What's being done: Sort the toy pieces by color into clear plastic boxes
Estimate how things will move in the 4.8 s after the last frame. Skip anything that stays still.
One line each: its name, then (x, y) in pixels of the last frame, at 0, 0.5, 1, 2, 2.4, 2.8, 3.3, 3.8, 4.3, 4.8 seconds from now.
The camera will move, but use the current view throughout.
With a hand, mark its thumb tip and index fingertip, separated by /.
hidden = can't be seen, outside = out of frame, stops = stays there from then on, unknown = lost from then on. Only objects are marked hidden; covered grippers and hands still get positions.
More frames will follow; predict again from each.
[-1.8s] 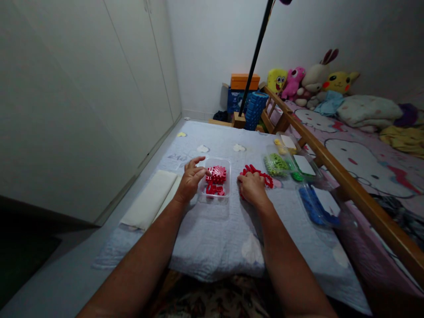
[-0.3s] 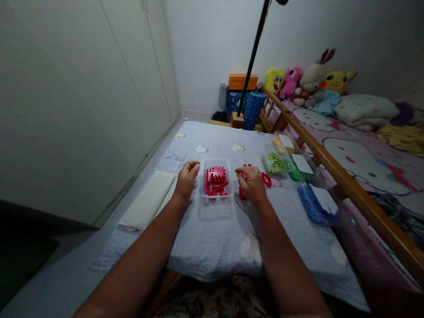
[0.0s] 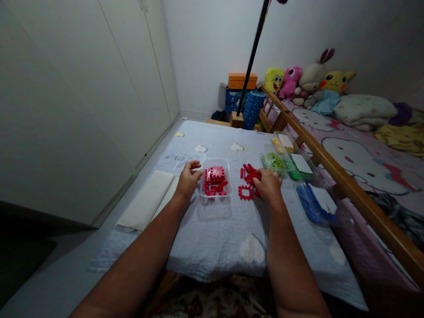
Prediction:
red notched toy piece: hidden (252, 176) (238, 174) (221, 188) (221, 188) hidden hidden hidden hidden hidden
red toy stick: hidden hidden hidden hidden hidden hidden hidden (245, 170) (231, 170) (221, 181)
right hand: (255, 178)/(254, 176) (252, 178)/(251, 176) (236, 176)/(234, 173) (225, 185)/(221, 188) (224, 185)/(221, 189) (251, 173)/(244, 171) (246, 175)/(245, 167) (245, 175)/(242, 174) (237, 174)/(232, 172) (225, 183)/(218, 182)

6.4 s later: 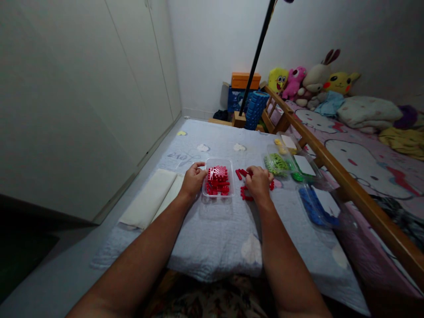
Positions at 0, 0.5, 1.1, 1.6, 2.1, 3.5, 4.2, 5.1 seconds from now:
red toy stick: (243, 172) (222, 185) hidden hidden hidden hidden hidden hidden
red toy stick: (238, 175) (238, 175) (238, 175) (237, 174) (229, 176) hidden hidden hidden
red toy stick: hidden hidden hidden hidden hidden (241, 173) (226, 180) hidden
right hand: (249, 175)/(244, 172) (225, 189)/(222, 190) (246, 174)/(241, 173) (239, 177)/(237, 178) (236, 180)/(232, 180) (242, 179)/(239, 180) (229, 183)/(225, 181) (261, 176)/(255, 174)

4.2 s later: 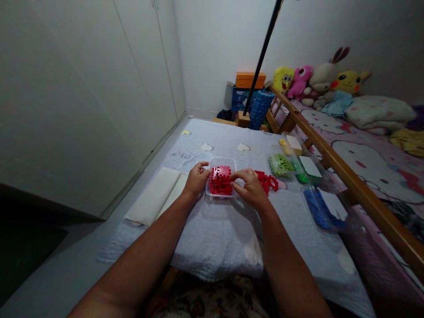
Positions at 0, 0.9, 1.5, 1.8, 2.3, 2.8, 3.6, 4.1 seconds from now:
red notched toy piece: hidden (259, 175) (259, 175) (256, 173) (220, 182) hidden hidden hidden
small red toy piece: hidden hidden hidden hidden hidden hidden (247, 173) (225, 180)
right hand: (232, 183)/(228, 181) (265, 176)/(259, 174) (262, 179)/(258, 176) (252, 175)/(250, 172) (219, 188)/(216, 185) (264, 176)/(260, 172) (246, 173)/(243, 171) (228, 183)/(223, 180)

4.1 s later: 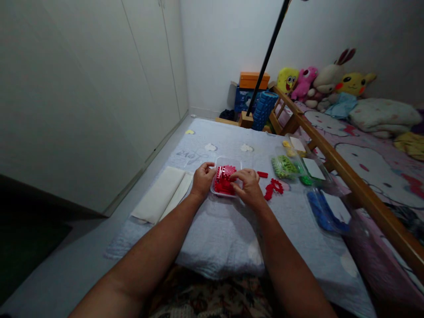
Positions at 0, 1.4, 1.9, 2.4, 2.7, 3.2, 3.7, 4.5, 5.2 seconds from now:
red window toy tile: hidden (250, 169) (233, 169) (226, 172) stops
red toy stick: hidden hidden hidden hidden hidden hidden (263, 174) (231, 175) hidden
right hand: (232, 183)/(228, 181) (257, 168)/(254, 167) (239, 170)/(239, 166) (231, 178)/(227, 177) (227, 180)/(223, 177) (255, 172)/(249, 169) (265, 178)/(259, 174) (234, 179)/(229, 174) (261, 177)/(258, 174)

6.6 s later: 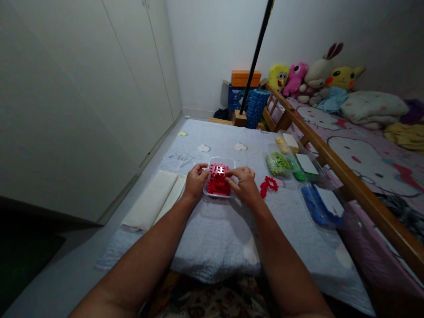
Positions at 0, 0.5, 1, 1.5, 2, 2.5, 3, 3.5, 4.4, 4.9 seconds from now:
small red toy piece: (263, 192) (263, 193) (262, 193) (229, 184) hidden hidden hidden hidden hidden hidden
small red toy piece: hidden hidden hidden (264, 188) (264, 187) (264, 186) (236, 181) (228, 176) hidden hidden
small red toy piece: hidden hidden hidden hidden hidden hidden hidden (264, 185) (248, 180) (222, 179)
right hand: (228, 179)/(224, 176) (265, 193)/(261, 190) (263, 196)/(260, 191) (234, 189)/(227, 184) (251, 185)/(245, 179) (263, 190)/(261, 188) (238, 182)/(237, 181) (232, 178)/(228, 176) (248, 181)/(244, 178) (224, 182)/(219, 180)

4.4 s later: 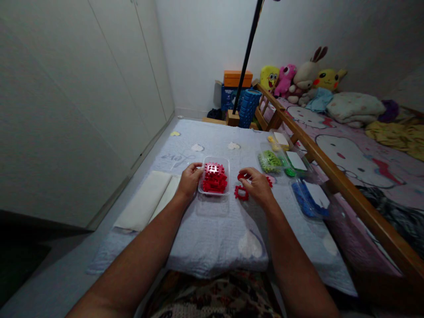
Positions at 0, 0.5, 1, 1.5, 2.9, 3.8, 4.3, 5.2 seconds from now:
small red toy piece: (241, 178) (216, 177) hidden hidden hidden hidden hidden hidden
red square toy frame: (242, 193) (242, 193) (242, 193) (242, 193) (242, 193) (239, 177) (217, 172) (220, 170)
right hand: (241, 179)/(237, 176) (218, 180)/(212, 179) (261, 179)/(258, 176) (261, 185)/(259, 182) (231, 171)/(228, 170) (237, 184)/(235, 173) (215, 178)/(213, 168) (234, 172)/(233, 168)

